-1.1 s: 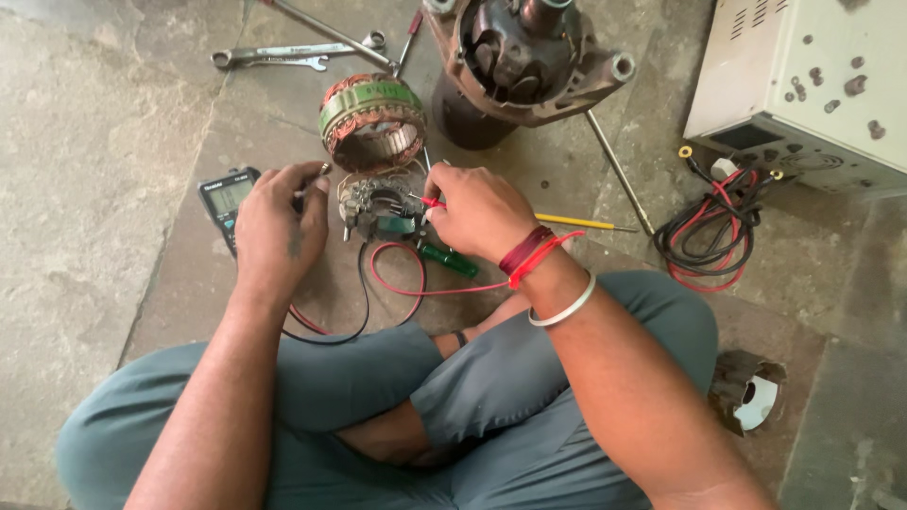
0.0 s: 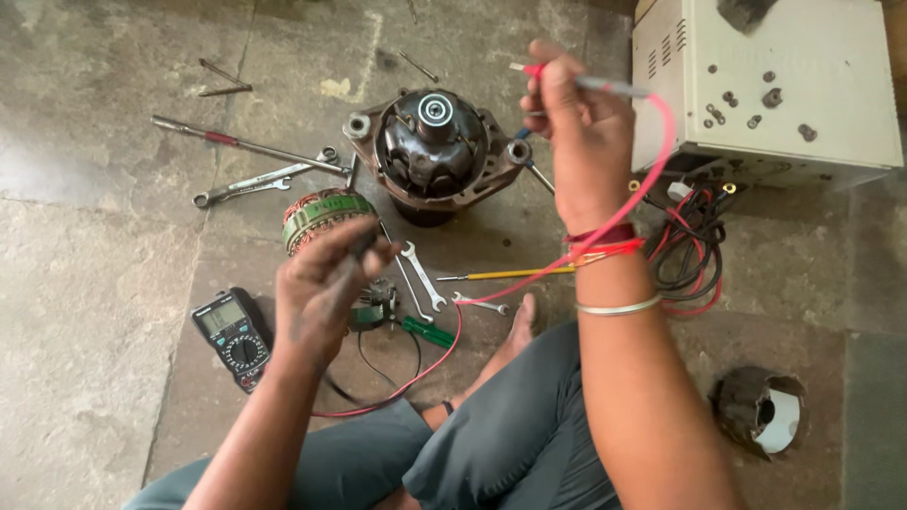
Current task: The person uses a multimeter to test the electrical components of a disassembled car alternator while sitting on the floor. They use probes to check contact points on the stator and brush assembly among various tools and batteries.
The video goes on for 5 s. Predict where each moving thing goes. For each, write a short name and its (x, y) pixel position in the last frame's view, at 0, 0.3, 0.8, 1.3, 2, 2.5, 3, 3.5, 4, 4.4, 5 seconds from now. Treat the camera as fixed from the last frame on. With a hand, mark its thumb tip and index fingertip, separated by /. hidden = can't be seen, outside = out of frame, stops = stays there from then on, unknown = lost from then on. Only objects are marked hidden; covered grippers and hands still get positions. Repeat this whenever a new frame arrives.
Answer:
red multimeter probe with lead: (584, 82) (549, 111) (537, 116) (532, 126) (539, 122) (530, 120) (526, 118) (521, 118) (531, 114) (533, 122) (535, 127)
black multimeter probe with lead: (344, 269) (321, 158) (346, 144) (341, 140) (342, 140) (344, 143) (346, 145) (349, 143) (352, 143) (342, 150) (340, 142)
left hand: (375, 259)/(371, 224) (359, 139)/(357, 117) (377, 130)/(379, 114) (373, 126)/(377, 114) (375, 128)/(377, 109) (376, 134)/(372, 111) (378, 134)/(373, 111) (378, 134)/(371, 111) (373, 139)/(365, 112) (370, 140)/(362, 116) (367, 134)/(367, 109)
right hand: (550, 75)/(537, 57) (508, 104)/(506, 99) (501, 117)/(496, 114) (498, 125)/(493, 122) (503, 121)/(497, 117) (497, 115)/(492, 112) (489, 112)/(488, 109) (486, 113)/(486, 111) (492, 107)/(493, 104) (497, 113)/(497, 112) (500, 119)/(497, 118)

